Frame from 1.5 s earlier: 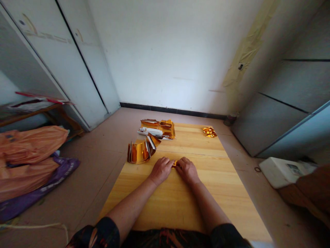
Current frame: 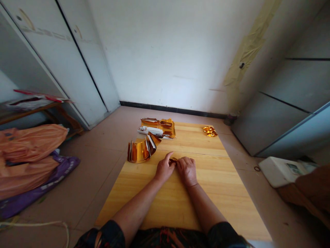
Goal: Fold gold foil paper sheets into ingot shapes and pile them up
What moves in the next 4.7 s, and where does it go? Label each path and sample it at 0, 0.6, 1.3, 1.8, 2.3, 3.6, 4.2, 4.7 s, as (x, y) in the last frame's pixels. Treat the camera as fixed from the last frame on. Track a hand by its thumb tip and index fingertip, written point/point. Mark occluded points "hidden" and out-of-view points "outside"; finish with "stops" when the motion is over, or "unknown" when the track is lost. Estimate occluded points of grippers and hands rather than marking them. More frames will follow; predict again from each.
left hand: (173, 163)/(173, 152) (170, 160)/(174, 155) (170, 163)/(175, 153) (173, 164)/(174, 152) (171, 163)/(167, 146) (170, 162)/(173, 156) (171, 162)/(173, 158) (171, 163)/(173, 161)

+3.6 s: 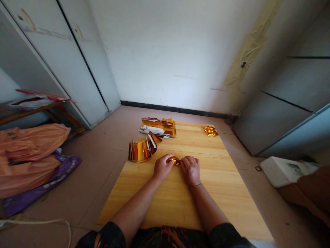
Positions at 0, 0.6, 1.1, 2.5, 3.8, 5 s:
right hand: (182, 160)/(181, 164) (183, 162)/(181, 162) (183, 161)/(182, 162) (180, 163)/(177, 161) (182, 167)/(180, 164) (188, 165)/(187, 165)

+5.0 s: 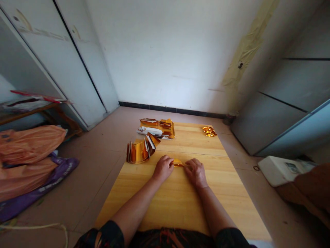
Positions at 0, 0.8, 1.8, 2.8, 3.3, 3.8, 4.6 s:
gold foil paper ingot: (178, 163) (200, 152) (213, 138) stops
left hand: (171, 164)/(175, 161) (177, 165)/(179, 158) (176, 166)/(178, 162) (164, 163)/(168, 162) (149, 154)/(146, 153) (146, 153)/(148, 157) (148, 151)/(150, 154)
right hand: (187, 165)/(186, 165) (208, 152)/(207, 155) (219, 141)/(219, 143) (170, 162)/(168, 164) stops

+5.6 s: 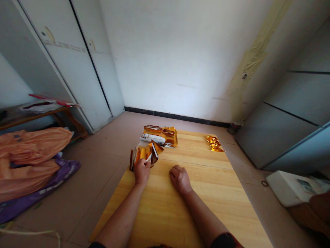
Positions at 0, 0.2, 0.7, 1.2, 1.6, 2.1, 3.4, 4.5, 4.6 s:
gold foil sheet with white back: hidden (148, 158) (147, 154) (167, 156) (175, 162) (180, 176) (179, 171) (176, 171) (176, 171)
left hand: (149, 160)/(147, 166) (150, 159)/(147, 166) (146, 159)/(148, 164) (161, 160)/(160, 159) (174, 174)/(172, 171) (178, 181)/(177, 178) (174, 179)/(176, 179) (169, 170)/(172, 167) (169, 170)/(172, 167)
right hand: (172, 172)/(171, 176) (172, 172)/(171, 176) (172, 173)/(171, 176) (171, 176)/(171, 172) (183, 173)/(185, 160) (186, 167)/(189, 159) (187, 168)/(184, 168) (183, 168)/(182, 168) (183, 168)/(181, 168)

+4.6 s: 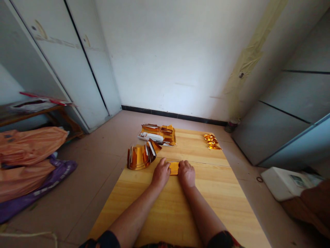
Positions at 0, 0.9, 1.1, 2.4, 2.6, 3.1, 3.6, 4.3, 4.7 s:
left hand: (167, 168)/(170, 165) (166, 165)/(169, 163) (167, 165)/(170, 163) (169, 172)/(170, 164) (169, 172)/(170, 164) (167, 173)/(169, 164) (164, 173)/(169, 164) (167, 175)/(169, 163) (168, 175)/(170, 173)
right hand: (181, 166)/(180, 166) (182, 166)/(181, 166) (182, 168)/(181, 166) (175, 170)/(171, 170) (174, 172)/(172, 173) (181, 174)/(178, 173) (192, 171)/(187, 169) (177, 175)/(175, 175) (176, 173)/(175, 175)

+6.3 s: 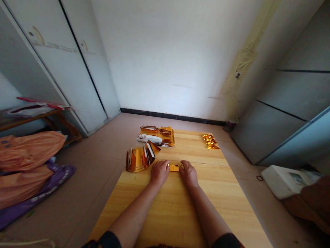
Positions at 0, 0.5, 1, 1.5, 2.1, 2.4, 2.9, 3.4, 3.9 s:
left hand: (168, 167)/(169, 162) (169, 167)/(168, 168) (170, 171)/(170, 171) (169, 173)/(172, 171) (162, 174)/(168, 172) (163, 175)/(168, 173) (163, 176)/(168, 175) (163, 176)/(169, 173) (163, 174)/(166, 172)
right hand: (182, 167)/(180, 163) (181, 166)/(179, 168) (180, 171)/(178, 171) (175, 170)/(173, 170) (171, 170)/(174, 168) (179, 171)/(178, 170) (188, 169)/(184, 169) (167, 182)/(169, 168) (172, 181)/(173, 167)

